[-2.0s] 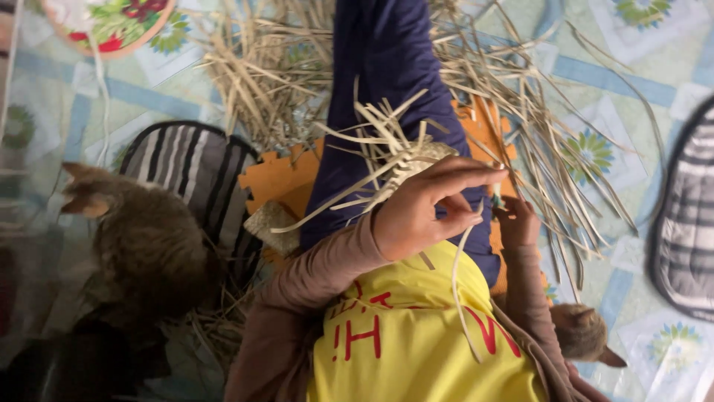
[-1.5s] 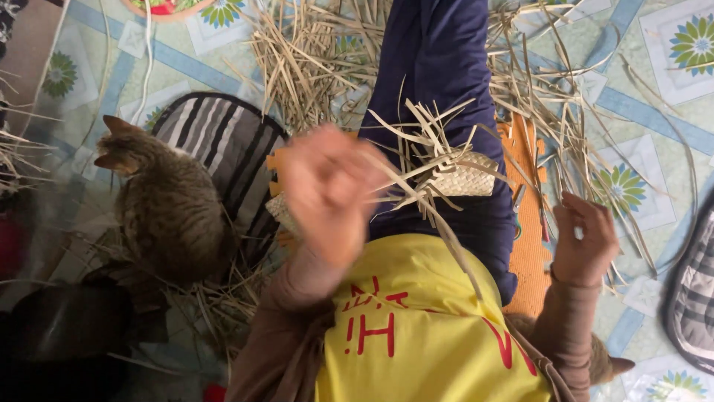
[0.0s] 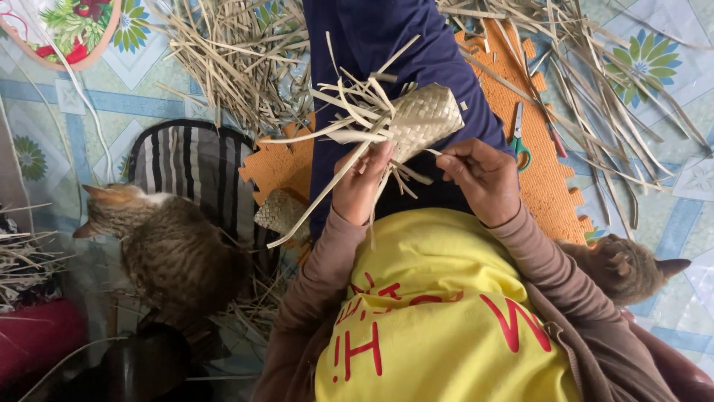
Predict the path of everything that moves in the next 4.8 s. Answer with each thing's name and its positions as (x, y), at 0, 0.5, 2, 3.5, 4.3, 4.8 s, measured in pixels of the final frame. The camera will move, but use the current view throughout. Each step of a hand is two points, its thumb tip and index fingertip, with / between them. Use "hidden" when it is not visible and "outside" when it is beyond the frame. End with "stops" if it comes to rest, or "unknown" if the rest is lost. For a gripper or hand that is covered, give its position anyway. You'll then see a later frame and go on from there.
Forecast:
small woven palm-leaf basket: (415, 121) (428, 117) (432, 117) (438, 116) stops
long dried palm-leaf strip: (332, 183) (349, 197) (346, 194) (361, 204) (359, 202) (364, 208)
left hand: (392, 145)/(395, 149) (406, 153)/(405, 151) (405, 153)/(410, 152) (424, 159)/(421, 155) (416, 160)/(414, 161) (427, 157)/(423, 170)

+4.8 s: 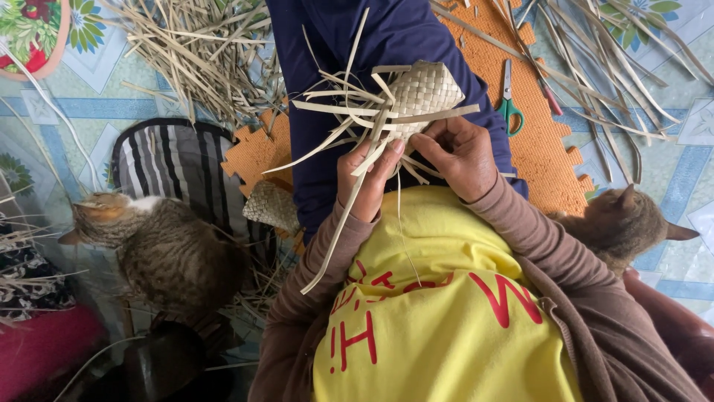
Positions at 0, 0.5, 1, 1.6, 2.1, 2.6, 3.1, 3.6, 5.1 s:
small woven palm-leaf basket: (417, 98) (420, 98) (420, 96) (431, 102) (440, 107) (437, 100) (440, 95) (442, 95) (431, 114)
long dried palm-leaf strip: (350, 201) (350, 201) (356, 207) (349, 202) (351, 197) (349, 192) (371, 200) (389, 201) (345, 194)
left hand: (410, 142)/(408, 155) (409, 143)/(406, 150) (402, 150)/(402, 156) (405, 150)/(407, 140) (407, 152)/(405, 137) (415, 147)/(402, 120) (415, 150)/(408, 139) (419, 151)/(409, 135) (402, 142)/(402, 134)
right hand: (415, 140)/(422, 145) (423, 140)/(429, 142) (425, 142)/(431, 134) (406, 151)/(402, 149) (433, 168)/(429, 169) (430, 149)/(432, 141) (431, 140)/(435, 140) (432, 140)/(441, 144) (427, 139)/(422, 135)

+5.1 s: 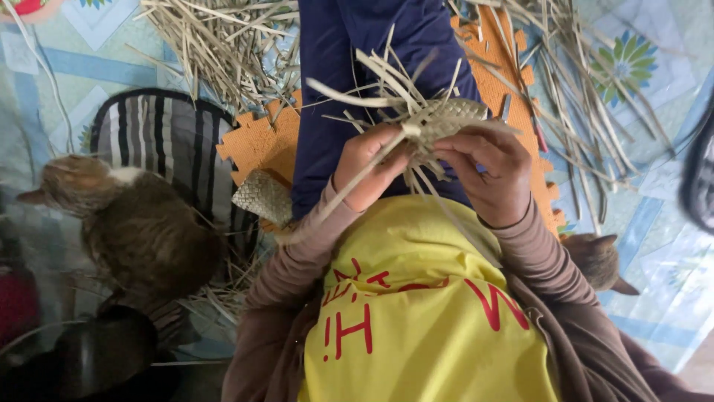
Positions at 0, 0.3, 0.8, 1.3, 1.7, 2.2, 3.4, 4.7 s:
small woven palm-leaf basket: (446, 123) (413, 119) (411, 118) (410, 122) (418, 132) (428, 137) (404, 125) (418, 117)
long dried palm-leaf strip: (348, 188) (328, 123) (329, 110) (330, 115) (316, 86) (323, 118) (299, 86) (318, 74)
left hand: (412, 146)/(413, 138) (401, 132)/(404, 124) (403, 131)/(403, 122) (398, 129)/(401, 118) (404, 138)/(404, 130) (407, 143)/(409, 134) (372, 118)/(371, 126) (384, 114)/(389, 118)
right hand: (441, 145)/(439, 140) (408, 125)/(394, 117) (400, 110)/(390, 116) (407, 116)/(401, 122) (395, 84)/(398, 92) (384, 45)/(375, 55) (404, 133)/(406, 129) (418, 139)/(421, 134)

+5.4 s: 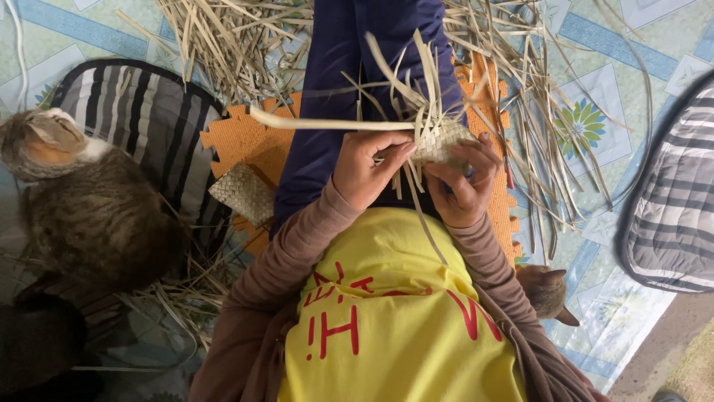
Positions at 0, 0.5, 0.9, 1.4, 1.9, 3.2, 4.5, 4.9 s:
small woven palm-leaf basket: (440, 141) (442, 147) (435, 145) (440, 145) (446, 154) (442, 144) stops
long dried palm-leaf strip: (332, 125) (337, 146) (338, 151) (347, 169) (345, 175) (330, 169) (332, 162) (340, 120)
left hand: (414, 147)/(420, 140) (414, 152)/(412, 144) (415, 155)/(411, 157) (417, 153)/(419, 158) (411, 156)/(416, 161) (425, 161)/(423, 149) (413, 155)/(411, 155) (421, 166)/(419, 150)
right hand: (426, 163)/(428, 164) (424, 154)/(451, 123) (422, 150)/(426, 151) (423, 160)/(421, 159) (424, 164)/(438, 163) (420, 170)/(418, 166) (422, 167)/(423, 161) (427, 162)/(424, 156)

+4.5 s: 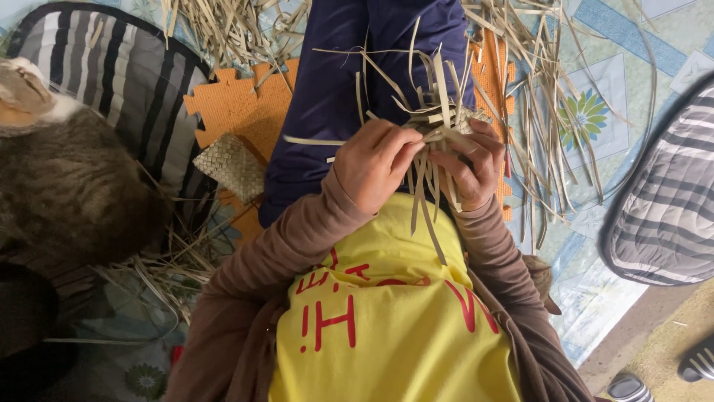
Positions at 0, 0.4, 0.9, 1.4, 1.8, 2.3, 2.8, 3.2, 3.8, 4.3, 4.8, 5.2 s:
small woven palm-leaf basket: (450, 127) (450, 128) (447, 128) (450, 128) (454, 128) (453, 124) (454, 123) (444, 134) (462, 125) (459, 116) stops
long dried palm-leaf strip: (332, 143) (341, 96) (345, 131) (361, 87) (375, 197) (356, 164) (342, 149) hidden hidden hidden hidden hidden
left hand: (420, 141)/(419, 140) (425, 152)/(423, 135) (427, 138)/(427, 133) (429, 143)/(431, 134) (434, 141)/(434, 133) (385, 105)/(397, 97) (429, 135)/(420, 130) (429, 134)/(421, 132) (442, 130)/(431, 126) (437, 133)/(439, 132) (438, 129)/(435, 128) (424, 119)/(421, 114)
right hand: (428, 154)/(429, 147) (434, 149)/(431, 142) (437, 129)/(436, 120) (435, 138)/(442, 133) (439, 140)/(443, 136) (437, 134)/(435, 125) (438, 134)/(436, 126) (420, 161)/(473, 115) (451, 144)/(458, 130) (443, 128)/(445, 115) (444, 155)/(434, 141) (535, 144)/(548, 131)

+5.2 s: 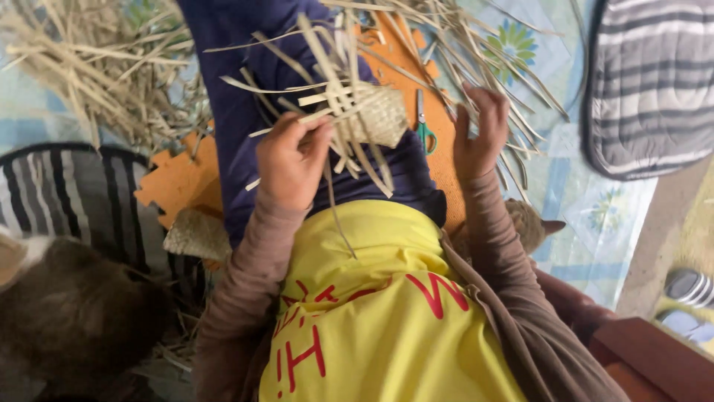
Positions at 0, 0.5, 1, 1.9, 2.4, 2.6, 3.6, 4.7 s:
small woven palm-leaf basket: (366, 114) (374, 102) (382, 116) (381, 124) (383, 123) (381, 123) (384, 122) (375, 114)
green-handled scissors: (423, 125) (418, 121) (438, 130) (416, 121) (418, 120) (419, 122) (424, 116) hidden
left hand: (333, 129)/(328, 125) (337, 119)/(332, 111) (354, 119)/(347, 115) (356, 131)/(339, 129) (361, 132)/(347, 132) (365, 132)/(350, 133) (365, 130)/(345, 137) (348, 130)/(343, 118)
right hand: (460, 102)/(464, 84) (419, 143)/(419, 136) (433, 155)/(442, 131) (454, 138)/(430, 114) (457, 137)/(433, 114) (458, 136)/(433, 116) (460, 125)/(435, 108) (376, 131)/(383, 108)

